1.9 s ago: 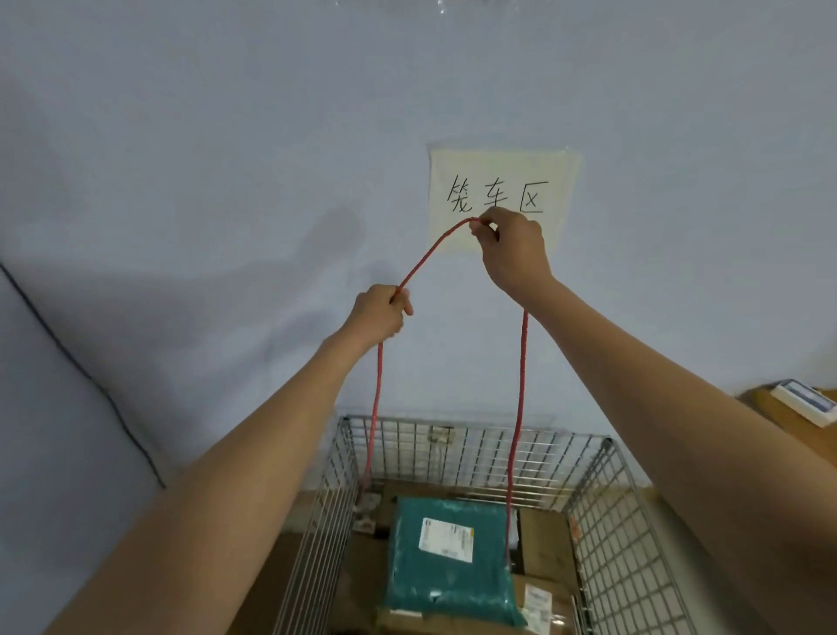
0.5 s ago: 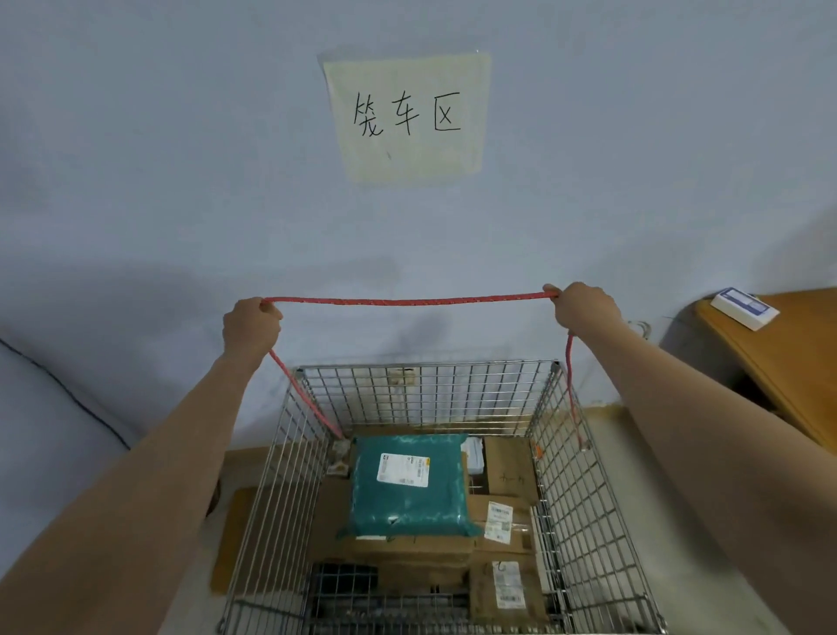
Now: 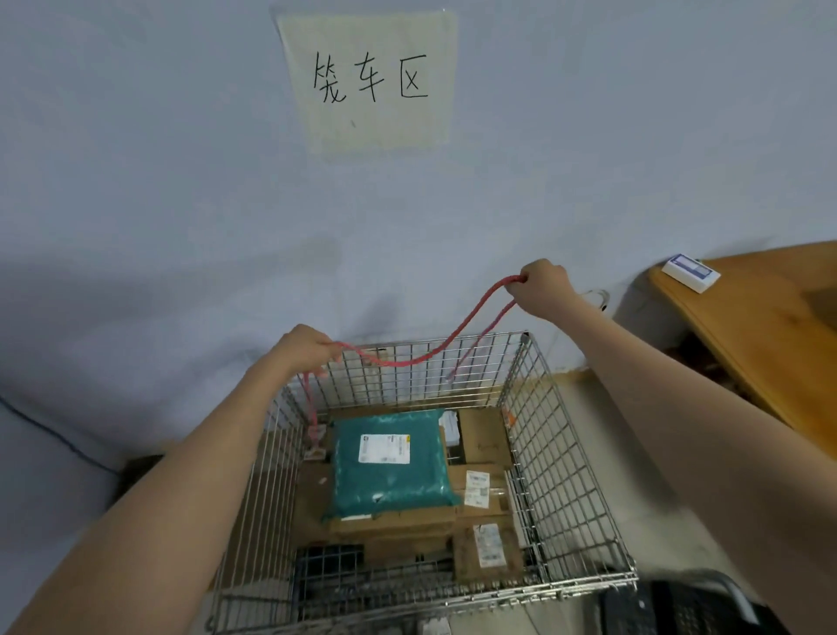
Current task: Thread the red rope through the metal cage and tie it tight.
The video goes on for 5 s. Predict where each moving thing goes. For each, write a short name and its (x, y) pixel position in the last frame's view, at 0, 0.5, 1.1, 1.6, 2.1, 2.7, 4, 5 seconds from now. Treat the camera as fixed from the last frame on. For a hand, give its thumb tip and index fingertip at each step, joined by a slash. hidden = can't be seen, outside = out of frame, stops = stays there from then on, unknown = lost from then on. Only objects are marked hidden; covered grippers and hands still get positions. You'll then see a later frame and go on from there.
red rope with metal hooks: (425, 356) (424, 350) (441, 323) (362, 246) (311, 240) (308, 259) (323, 276) (354, 282)
left hand: (344, 352)/(338, 363) (370, 339)/(369, 342) (430, 282)/(421, 283) (339, 260)/(359, 277) (256, 246)/(264, 266) (243, 258)/(247, 277) (291, 278)/(290, 299) (337, 257)/(338, 252)
right hand: (512, 283)/(527, 297) (443, 247)/(470, 272) (404, 255)/(418, 256) (424, 228)/(446, 238) (493, 268)/(517, 292) (498, 309)/(509, 318) (498, 317)/(507, 323) (404, 334)/(400, 335)

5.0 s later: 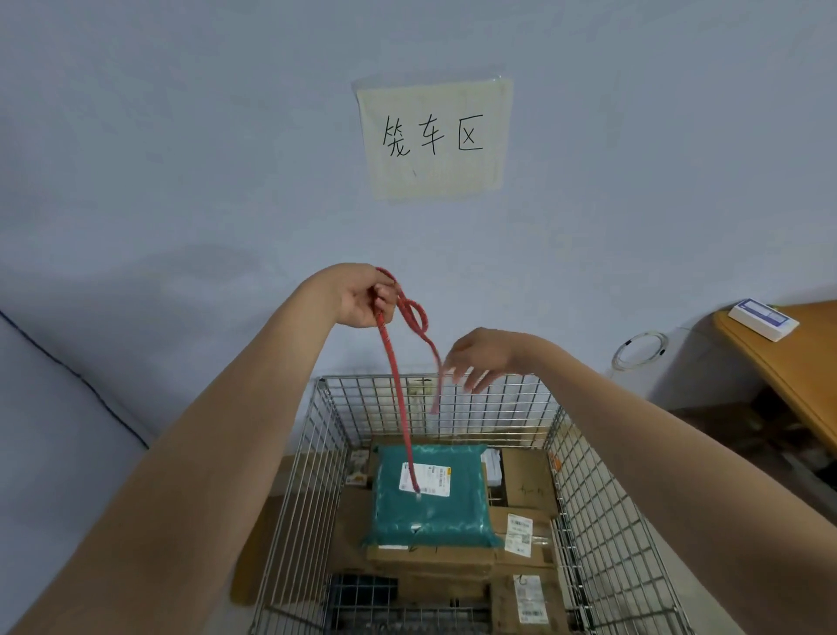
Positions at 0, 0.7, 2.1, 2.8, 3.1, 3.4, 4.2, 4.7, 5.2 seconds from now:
red rope with metal hooks: (408, 312) (406, 333) (409, 295) (449, 362) (443, 350) (416, 299) (443, 342) (474, 317) (465, 303)
left hand: (394, 289)/(396, 285) (346, 270)/(379, 292) (385, 273)/(389, 305) (426, 345)/(438, 350) (418, 333)/(426, 340) (422, 310)/(418, 316) (429, 341)/(422, 360) (448, 316)/(437, 338) (428, 294)/(429, 310)
right hand: (451, 363)/(446, 363) (476, 288)/(497, 298) (515, 293)/(524, 321) (456, 262)/(450, 276) (432, 266)/(435, 287) (456, 331)/(433, 332) (585, 350)/(585, 357) (666, 349)/(658, 360) (674, 323)/(663, 337)

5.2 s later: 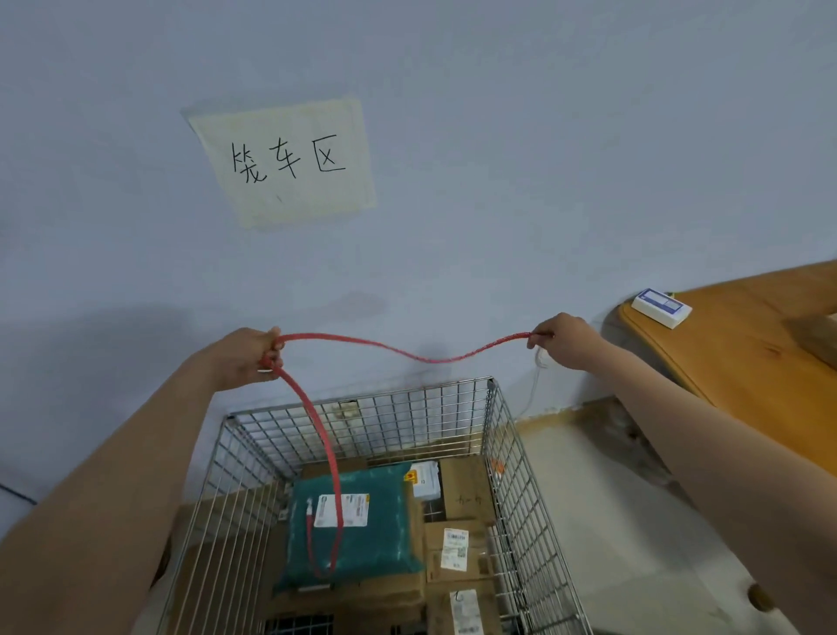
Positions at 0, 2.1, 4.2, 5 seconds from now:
red rope with metal hooks: (320, 336) (261, 385) (457, 488) (458, 508)
left hand: (283, 330)/(282, 348) (222, 365)/(194, 377) (358, 483)/(317, 491) (461, 466)/(455, 472)
right hand: (538, 334)/(530, 348) (542, 334)/(542, 339) (572, 504)/(570, 502) (550, 506)/(548, 507)

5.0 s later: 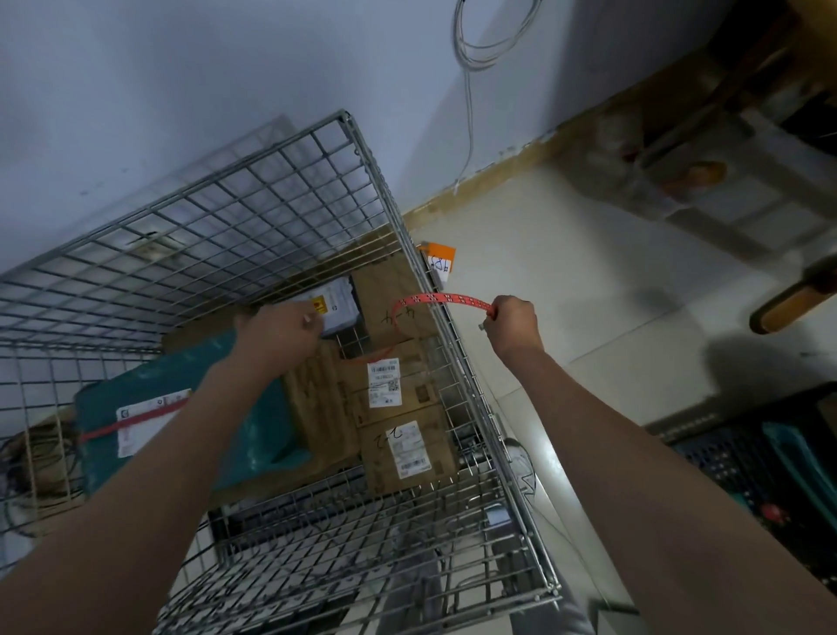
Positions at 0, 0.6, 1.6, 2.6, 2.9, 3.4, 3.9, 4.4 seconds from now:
red rope with metal hooks: (351, 363) (278, 366) (317, 368) (308, 331) (313, 333) (313, 336) (317, 334) (320, 341)
left hand: (315, 314)/(313, 325) (406, 226)/(401, 282) (431, 263)/(415, 255) (448, 252)/(449, 226) (448, 254)/(451, 235) (455, 247)/(462, 244) (445, 256)/(458, 254) (447, 265)/(458, 252)
right hand: (494, 320)/(492, 322) (492, 337)/(485, 336) (473, 336)/(477, 338) (465, 341)/(463, 341) (460, 340)/(459, 340) (461, 340)/(457, 339) (454, 341)/(451, 342) (458, 342)/(456, 346)

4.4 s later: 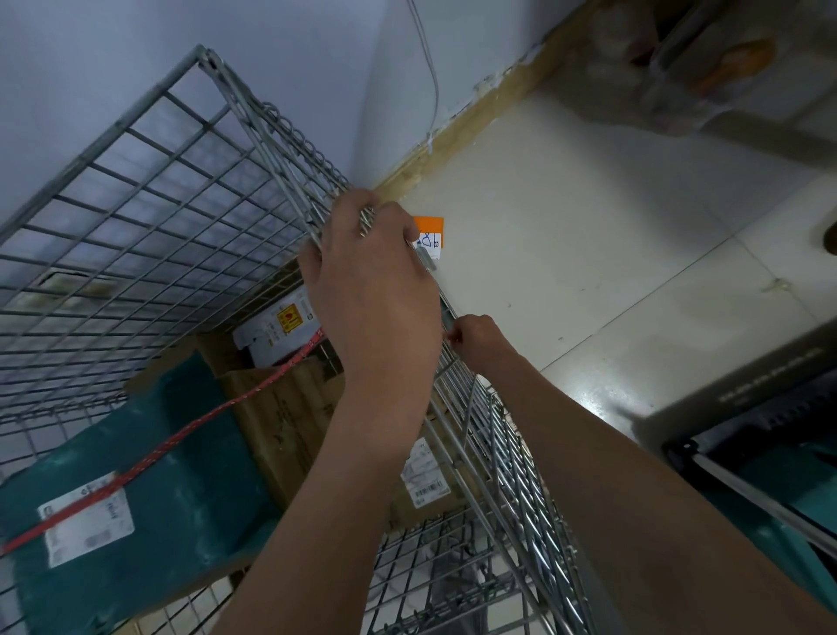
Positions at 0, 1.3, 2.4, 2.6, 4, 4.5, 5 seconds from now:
red rope with metal hooks: (281, 372) (282, 365) outside outside outside outside outside
left hand: (400, 258)/(414, 236) (393, 242)/(394, 229) outside outside outside/(8, 586) outside outside
right hand: (457, 339)/(455, 345) (469, 351)/(461, 336) (192, 276)/(201, 202) (37, 405)/(45, 316) outside outside outside

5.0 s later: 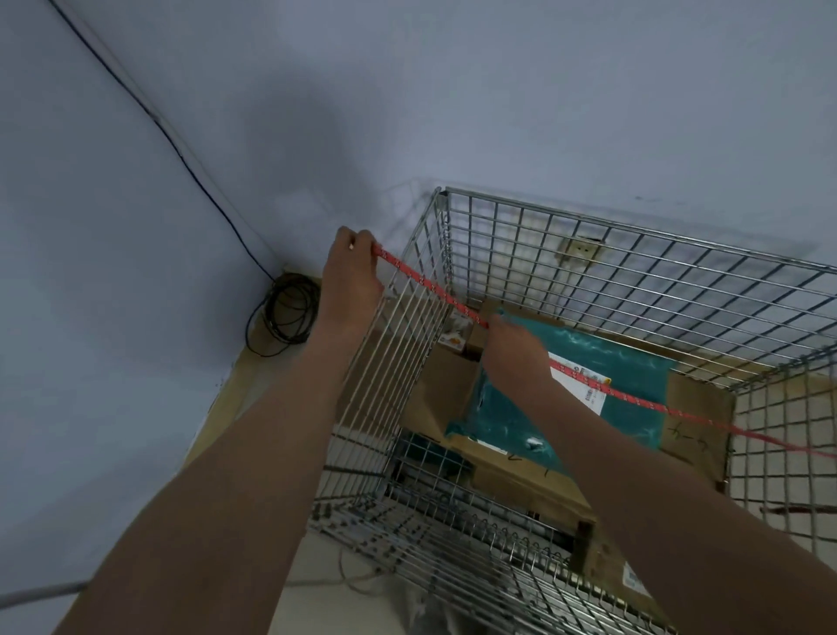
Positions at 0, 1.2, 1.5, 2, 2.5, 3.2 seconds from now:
red rope with metal hooks: (595, 384) (533, 349) (542, 354) (543, 371) (536, 363) (524, 351)
left hand: (365, 260)/(373, 255) (352, 268)/(352, 268) (341, 295)/(355, 284) (383, 273)/(386, 267) (381, 267)/(392, 249) (361, 316)/(360, 317)
right hand: (501, 343)/(492, 333) (479, 332)/(476, 314) (476, 337)/(473, 323) (440, 308)/(445, 316) (432, 276)/(440, 305) (445, 301)/(451, 307)

